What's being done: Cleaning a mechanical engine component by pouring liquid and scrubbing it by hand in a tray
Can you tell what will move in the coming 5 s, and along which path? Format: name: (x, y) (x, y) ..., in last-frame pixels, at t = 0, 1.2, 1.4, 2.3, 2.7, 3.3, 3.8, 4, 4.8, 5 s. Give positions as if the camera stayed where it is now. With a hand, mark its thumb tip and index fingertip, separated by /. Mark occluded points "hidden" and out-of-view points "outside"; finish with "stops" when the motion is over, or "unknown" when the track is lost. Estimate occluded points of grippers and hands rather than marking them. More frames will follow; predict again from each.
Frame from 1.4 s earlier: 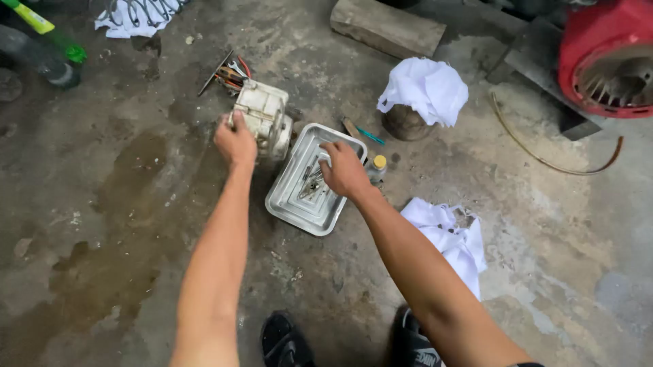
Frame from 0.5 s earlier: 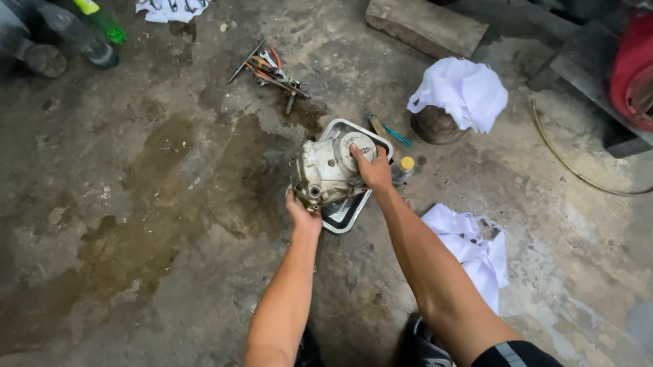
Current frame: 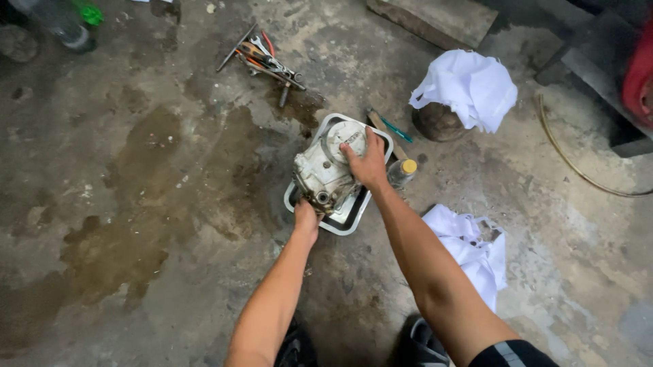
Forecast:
clear plastic bottle with yellow cap: (402, 174) (405, 176) (391, 166) (370, 135) (406, 137) (416, 130) (412, 133) (408, 131) (418, 135) (420, 135)
left hand: (303, 191)/(305, 197) (349, 152)/(326, 139) (338, 142)/(326, 138) (354, 152)/(343, 139) (361, 165)/(343, 144) (385, 186)/(370, 155) (332, 148)/(325, 140) (348, 155)/(324, 138) (368, 165)/(340, 130) (373, 156)/(337, 128)
right hand: (341, 146)/(367, 128) (386, 180)/(405, 165) (383, 185)/(401, 167) (367, 140)/(397, 97) (405, 128)/(416, 131) (414, 123)/(416, 127) (407, 128)/(410, 126) (403, 128)/(408, 123) (409, 132)/(416, 130) (415, 132)/(419, 133)

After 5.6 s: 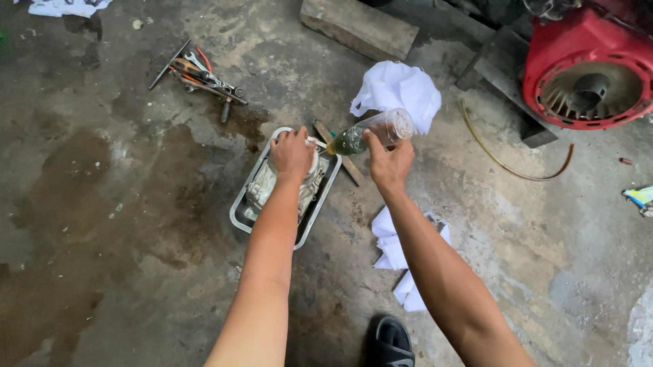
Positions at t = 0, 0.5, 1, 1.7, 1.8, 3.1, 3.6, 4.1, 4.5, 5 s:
clear plastic bottle with yellow cap: (371, 135) (357, 136) (343, 143) (340, 143) (338, 141) (350, 134) (356, 137) (335, 149) (318, 157) (308, 170)
left hand: (312, 145)/(304, 140) (311, 163)/(295, 139) (292, 181)/(280, 142) (276, 161)/(279, 146) (281, 151)/(278, 145) (318, 161)/(307, 137) (319, 157)/(295, 137) (304, 183)/(265, 162) (286, 199)/(267, 180) (298, 224)/(276, 195)
right hand: (370, 132)/(375, 133) (352, 134)/(357, 131) (339, 143)/(343, 141) (336, 140)/(341, 134) (332, 138)/(338, 132) (344, 131)/(355, 127) (352, 135)/(360, 132) (328, 149)/(335, 143) (310, 162)/(321, 154) (301, 174)/(310, 165)

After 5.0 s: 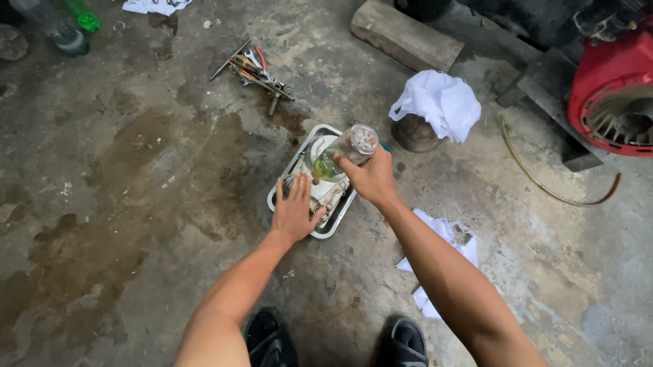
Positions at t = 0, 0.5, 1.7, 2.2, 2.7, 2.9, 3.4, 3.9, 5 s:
clear plastic bottle with yellow cap: (345, 153) (337, 155) (327, 160) (332, 160) (325, 166) (329, 166) (335, 165) (342, 166) (354, 168)
left hand: (327, 210)/(309, 180) (314, 213)/(311, 197) (294, 185)/(292, 184) (301, 198)/(296, 175) (303, 201)/(297, 179) (305, 198)/(297, 182) (305, 197)/(299, 181) (311, 204)/(298, 182) (335, 215)/(301, 172)
right hand: (338, 156)/(348, 149) (328, 161)/(338, 152) (321, 164)/(329, 155) (326, 165)/(335, 155) (317, 171)/(328, 161) (320, 171)/(331, 161) (327, 170)/(336, 161) (335, 170)/(343, 163) (347, 170)/(355, 165)

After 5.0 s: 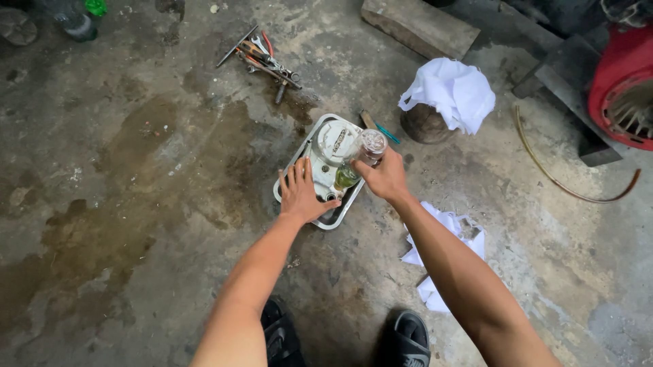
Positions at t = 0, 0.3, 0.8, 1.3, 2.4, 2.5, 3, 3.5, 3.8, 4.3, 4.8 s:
clear plastic bottle with yellow cap: (361, 157) (368, 151) (380, 145) (393, 142) (403, 140) (401, 144) (407, 152) (407, 155) (411, 154) (394, 157) (387, 153)
left hand: (341, 204)/(307, 160) (334, 190)/(309, 157) (345, 182)/(313, 151) (353, 167)/(310, 148) (356, 161)/(346, 123) (361, 156)/(344, 128) (355, 166)/(352, 124) (353, 161)/(358, 129) (350, 174)/(351, 138) (339, 185)/(345, 170) (344, 186)/(347, 161)
right hand: (354, 159)/(363, 154) (361, 152)/(369, 152) (375, 145)/(384, 146) (388, 143)/(395, 146) (420, 131)/(413, 143) (419, 134)/(412, 147) (418, 139)/(420, 163) (416, 140)/(420, 164) (421, 142)/(426, 163) (387, 149)/(397, 153) (378, 149)/(388, 150)

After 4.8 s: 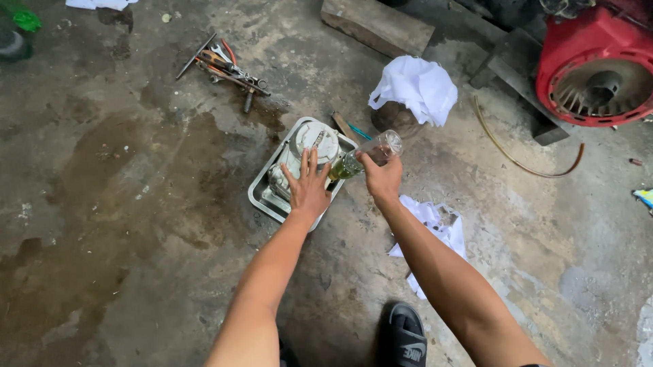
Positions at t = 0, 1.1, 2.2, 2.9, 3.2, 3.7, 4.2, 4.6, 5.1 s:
clear plastic bottle with yellow cap: (367, 155) (368, 161) (361, 170) (362, 166) (338, 179) (315, 194) (324, 179) (367, 156) (387, 153)
left hand: (327, 191)/(328, 166) (323, 199)/(327, 169) (308, 212)/(320, 171) (284, 197)/(274, 152) (276, 195)/(271, 188) (277, 187)/(280, 191) (288, 178)/(289, 193) (317, 193)/(315, 174) (334, 171)/(312, 142)
right hand: (358, 152)/(368, 152) (361, 155)/(372, 158) (358, 168)/(366, 173) (358, 165)/(363, 166) (324, 185)/(335, 175) (303, 205)/(309, 181) (311, 187)/(324, 172) (360, 156)/(370, 156) (385, 150)/(389, 152)

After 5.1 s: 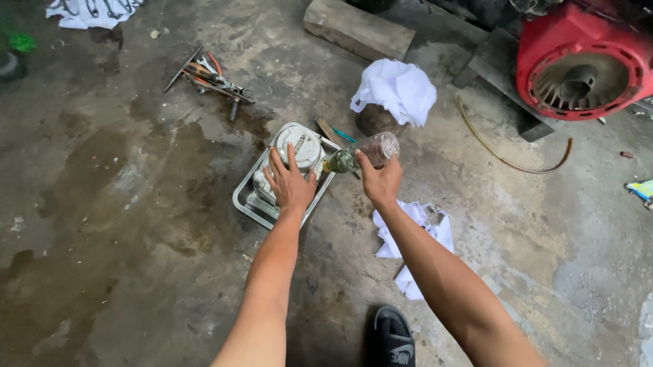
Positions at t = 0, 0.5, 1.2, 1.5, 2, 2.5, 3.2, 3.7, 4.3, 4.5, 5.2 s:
clear plastic bottle with yellow cap: (362, 154) (371, 145) (372, 139) (378, 140) (377, 144) (375, 153) (370, 147) (371, 148) (369, 151) stops
rectangular steel tray: (288, 178) (288, 178) (288, 178) (288, 178) (288, 178) (288, 178) (288, 178) (288, 178) (286, 172) (280, 166) (280, 167)
left hand: (313, 174)/(290, 146) (319, 169)/(287, 135) (325, 153)/(307, 127) (322, 156)/(323, 145) (321, 159)/(322, 138) (316, 183)/(318, 172) (320, 168)/(293, 134) (324, 149)/(300, 128) (309, 189)/(324, 147) (297, 183)/(319, 154) (317, 182)/(323, 144)
right hand: (359, 151)/(364, 152) (371, 139)/(376, 138) (367, 133)/(378, 134) (375, 132)/(386, 139) (377, 133)/(388, 143) (369, 143)/(380, 151) (363, 143)/(372, 144) (366, 142)/(376, 144) (364, 147)/(371, 146) stops

